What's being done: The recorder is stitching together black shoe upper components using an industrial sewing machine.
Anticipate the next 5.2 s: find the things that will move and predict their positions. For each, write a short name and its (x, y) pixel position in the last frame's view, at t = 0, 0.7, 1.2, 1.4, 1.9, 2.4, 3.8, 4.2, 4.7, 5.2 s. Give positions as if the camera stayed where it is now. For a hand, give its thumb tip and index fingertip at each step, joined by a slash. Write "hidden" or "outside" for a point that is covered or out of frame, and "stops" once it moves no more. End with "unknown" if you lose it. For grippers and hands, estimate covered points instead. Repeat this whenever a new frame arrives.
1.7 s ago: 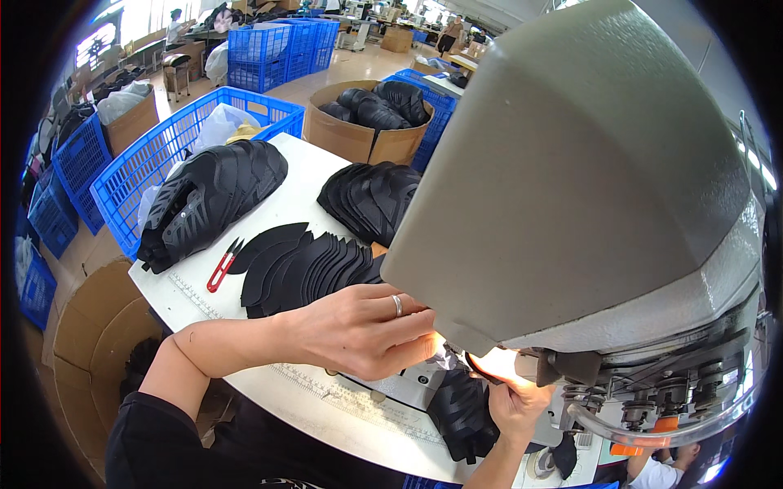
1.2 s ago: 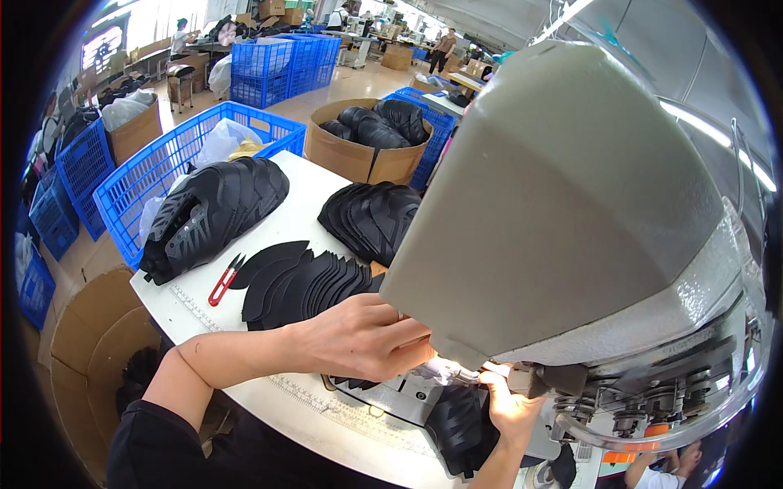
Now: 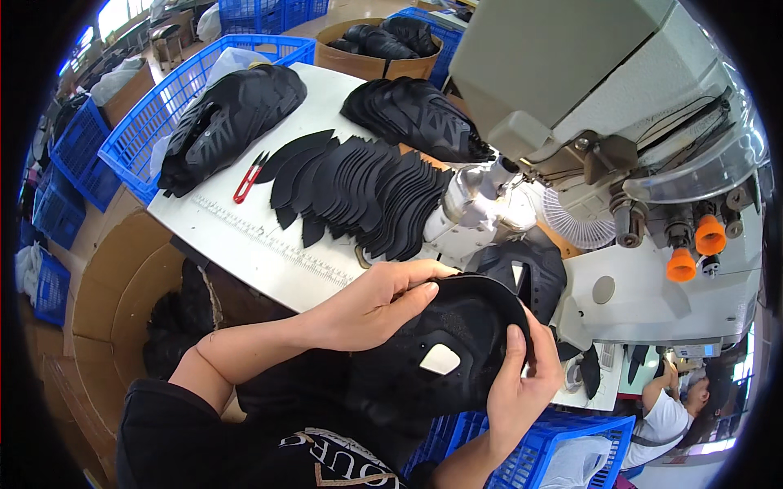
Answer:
black shoe upper: (443, 342) (408, 364) (385, 343) (289, 272) (232, 121) stops
black shoe upper: (524, 269) (524, 269) (524, 269) (524, 269) (524, 269) (509, 296) (464, 347) (460, 344) (456, 340) (453, 333)
left hand: (435, 294)/(460, 283) (439, 298)/(429, 327) (378, 277)/(361, 293) (232, 199)/(243, 211) (221, 66)/(221, 73) (248, 78)/(251, 82) (418, 318)/(442, 275) (413, 318)/(438, 273) (407, 315)/(427, 276) (402, 312)/(421, 274)
right hand: (515, 326)/(521, 304) (504, 316)/(468, 307) (457, 280)/(427, 279) (420, 280)/(405, 268) (452, 307)/(442, 303) (530, 306)/(545, 283) unknown

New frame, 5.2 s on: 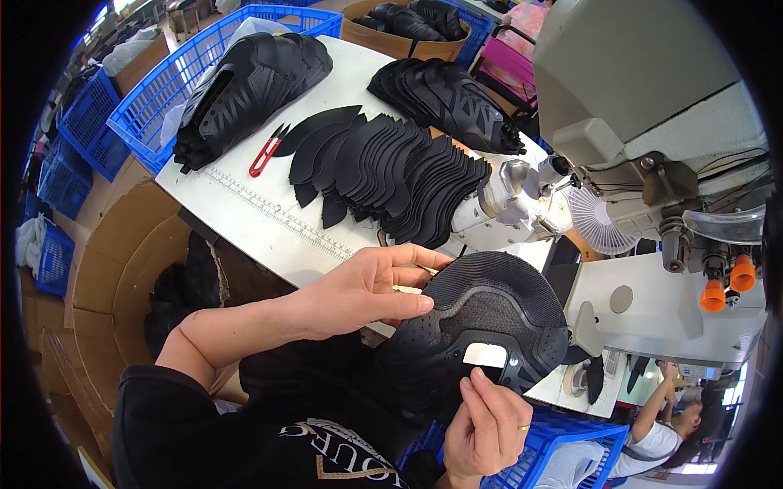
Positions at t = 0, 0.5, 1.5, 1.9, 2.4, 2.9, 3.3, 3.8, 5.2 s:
black shoe upper: (482, 333) (479, 330) (491, 347) (599, 426) (605, 381) stops
black shoe upper: (450, 104) (450, 104) (450, 104) (450, 104) (450, 104) (459, 105) (463, 109) (582, 298) (493, 285)
left hand: (432, 306)/(451, 266) (426, 305)/(448, 264) (459, 326)/(487, 283) (476, 329)/(497, 302) (412, 209)/(429, 204) (423, 97)/(427, 90) (418, 112)/(428, 107) (399, 134)/(390, 119) (498, 258)/(522, 217)
right hand: (470, 390)/(467, 385) (467, 386)/(464, 381) (519, 379)/(590, 372) (629, 430)/(648, 417) (624, 405)/(622, 401) (593, 290)/(586, 277) (522, 124)/(515, 108) (651, 323)/(655, 299) (533, 267)/(534, 243)

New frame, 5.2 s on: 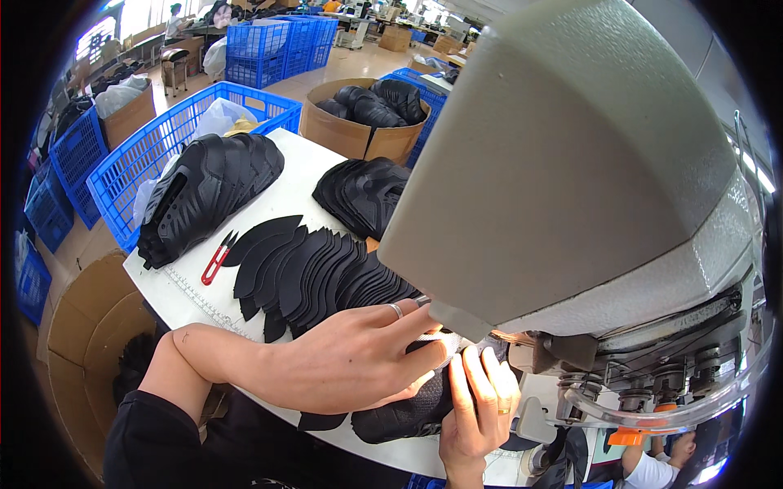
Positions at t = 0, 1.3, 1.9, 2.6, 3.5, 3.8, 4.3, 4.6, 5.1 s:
black shoe upper: (416, 403) (415, 404) (418, 391) (421, 394) (433, 397) (440, 397) (463, 399) (439, 396) (477, 366)
curved black toe cap piece: (328, 417) (334, 414) (365, 394) (367, 388) (380, 393) (390, 400) (427, 429) (462, 380) (447, 412)
left hand: (412, 387)/(429, 354) (416, 369)/(424, 341) (362, 344)/(432, 347) (394, 341)/(432, 330) (403, 348)/(422, 336) (405, 350)/(422, 340) (420, 371)/(425, 362) (411, 349)/(432, 333) (419, 358)/(429, 353)
right hand: (457, 385)/(456, 363) (464, 379)/(461, 354) (450, 381)/(445, 365) (447, 392)/(444, 363) (460, 374)/(454, 359) (467, 372)/(460, 356) (499, 367)/(488, 355) (415, 412)/(441, 391) (426, 420)/(438, 396)

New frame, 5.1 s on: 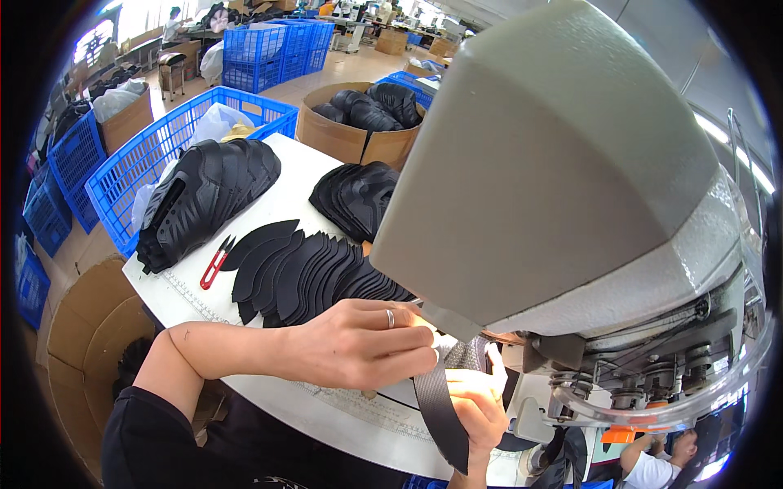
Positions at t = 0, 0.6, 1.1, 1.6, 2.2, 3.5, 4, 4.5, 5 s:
curved black toe cap piece: (440, 410) (437, 410) (447, 407) (455, 404) (455, 395) (455, 389) (454, 386) (445, 382) (448, 385)
right hand: (421, 418)/(432, 394) (431, 409)/(447, 395) (439, 413)/(452, 394) (453, 389)/(450, 376) (476, 391)/(480, 380) (463, 395)/(466, 380) (444, 390)/(453, 366) (451, 400)/(454, 384) (463, 404)/(461, 395)

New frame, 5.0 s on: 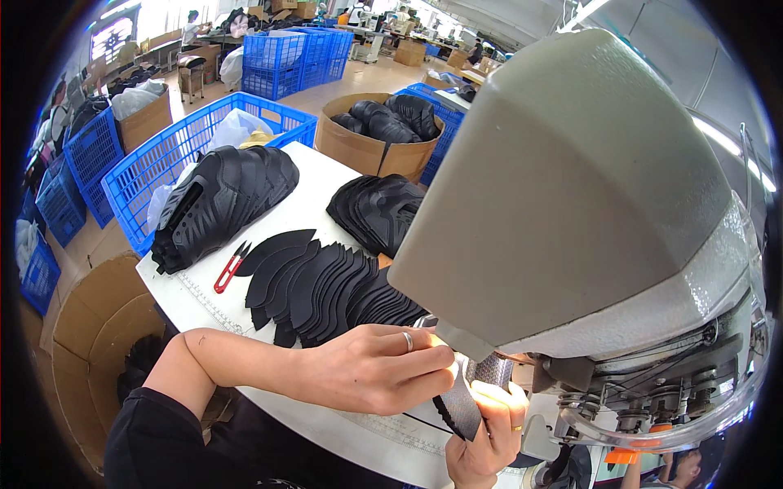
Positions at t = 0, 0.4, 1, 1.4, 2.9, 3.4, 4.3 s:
curved black toe cap piece: (460, 401) (462, 396) (462, 396) (461, 391) (457, 383) (458, 378) (452, 373)
right hand: (473, 420)/(472, 412) (468, 406)/(471, 394) (475, 409)/(474, 400) (461, 411)/(460, 390) (465, 410)/(462, 393) (467, 410)/(456, 396) (457, 406)/(446, 394)

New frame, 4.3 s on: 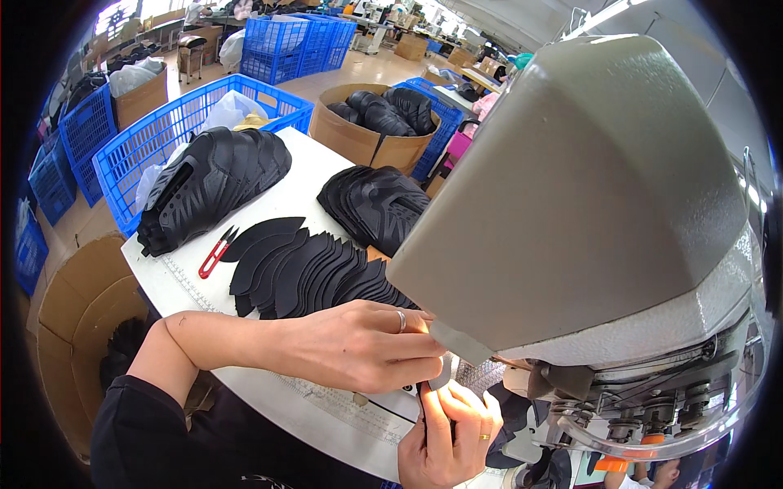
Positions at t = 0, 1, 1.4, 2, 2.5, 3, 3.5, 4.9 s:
black shoe upper: (487, 381) (490, 395) (491, 397) (493, 399) (504, 406) (487, 369) (468, 387) (481, 394)
curved black toe cap piece: (440, 373) (447, 368) (447, 363) (448, 360) (451, 358) (446, 359) (442, 361) hidden
left hand: (404, 368)/(418, 360) (401, 371)/(418, 362) (403, 365)/(419, 356) (399, 355)/(422, 345) (402, 347)/(428, 334) (408, 349)/(428, 341) (398, 363)/(410, 355) (400, 332)/(397, 328)
right hand: (443, 406)/(433, 393) (437, 411)/(430, 391) (436, 409)/(434, 383) (430, 398)/(435, 374) (432, 385)/(433, 367) (458, 382)/(451, 367) (436, 384)/(448, 378) (450, 375)/(460, 367)

